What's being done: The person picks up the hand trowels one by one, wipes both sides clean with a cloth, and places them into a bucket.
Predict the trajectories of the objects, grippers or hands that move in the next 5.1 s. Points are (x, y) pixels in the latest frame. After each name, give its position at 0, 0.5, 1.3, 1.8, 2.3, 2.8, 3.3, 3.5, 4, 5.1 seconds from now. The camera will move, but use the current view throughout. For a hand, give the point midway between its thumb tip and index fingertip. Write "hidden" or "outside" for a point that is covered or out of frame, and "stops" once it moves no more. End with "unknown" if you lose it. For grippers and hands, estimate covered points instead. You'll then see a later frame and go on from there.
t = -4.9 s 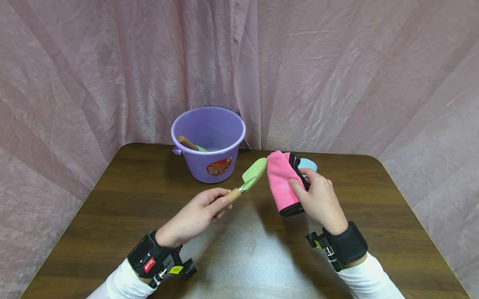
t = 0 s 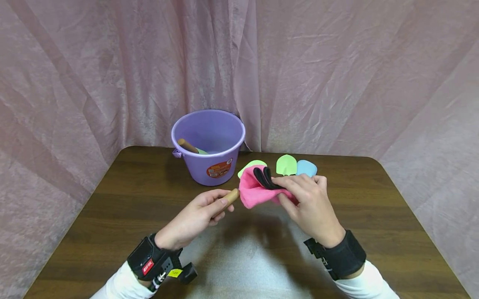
pink cloth with black trim: (261, 187) (274, 179) (284, 182) (283, 181) (275, 180) (263, 184) (260, 193) (261, 195) (273, 185) (281, 178)
right hand: (273, 187) (283, 180) (291, 177) (290, 177) (281, 180) (273, 187) (273, 190) (276, 189) (287, 181) (293, 177)

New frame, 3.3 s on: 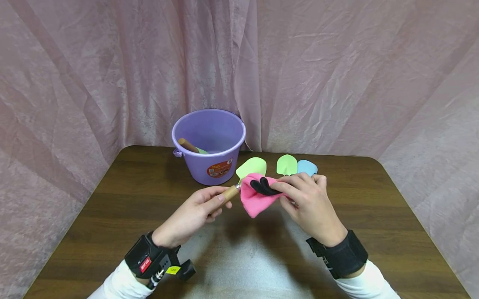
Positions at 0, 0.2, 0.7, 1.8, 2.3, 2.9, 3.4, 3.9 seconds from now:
pink cloth with black trim: (260, 193) (262, 194) (273, 184) (281, 177) (274, 184) (268, 201) (271, 200) (275, 195)
right hand: (274, 189) (276, 189) (288, 180) (294, 177) (286, 186) (276, 197) (276, 196) (280, 190)

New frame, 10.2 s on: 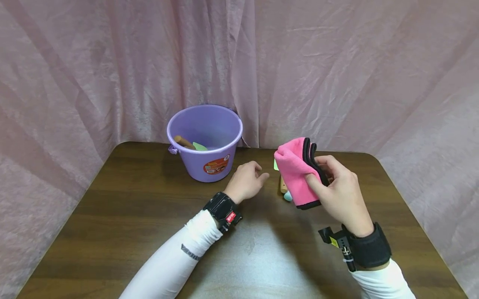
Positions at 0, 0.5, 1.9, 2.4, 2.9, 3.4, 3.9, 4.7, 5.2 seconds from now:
pink cloth with black trim: (299, 171) (299, 171) (293, 172) (286, 171) (267, 173) (257, 179) (269, 171) (286, 162) (276, 167)
green trowel with wooden handle: (281, 178) (279, 175) (262, 168) (252, 172) (242, 182) (237, 190) (242, 184) (237, 179) (239, 183)
left hand: (262, 171) (277, 179) (252, 176) (240, 180) (230, 191) (230, 195) (228, 193) stops
right hand: (307, 168) (307, 168) (301, 171) (296, 171) (282, 179) (275, 180) (286, 173) (300, 166) (291, 171)

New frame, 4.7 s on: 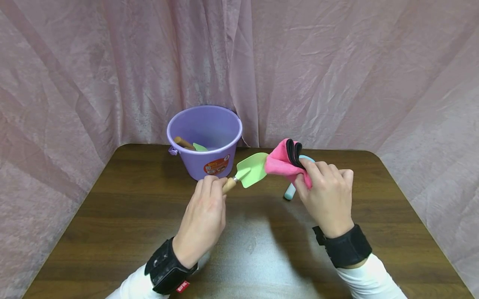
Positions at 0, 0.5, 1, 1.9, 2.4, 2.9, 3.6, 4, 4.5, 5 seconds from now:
pink cloth with black trim: (286, 161) (276, 166) (263, 173) (270, 172) (281, 164) (286, 161) (269, 171) (262, 178) (262, 181) (270, 171)
right hand: (299, 165) (291, 169) (279, 177) (283, 174) (295, 167) (299, 166) (283, 175) (274, 180) (273, 183) (284, 172)

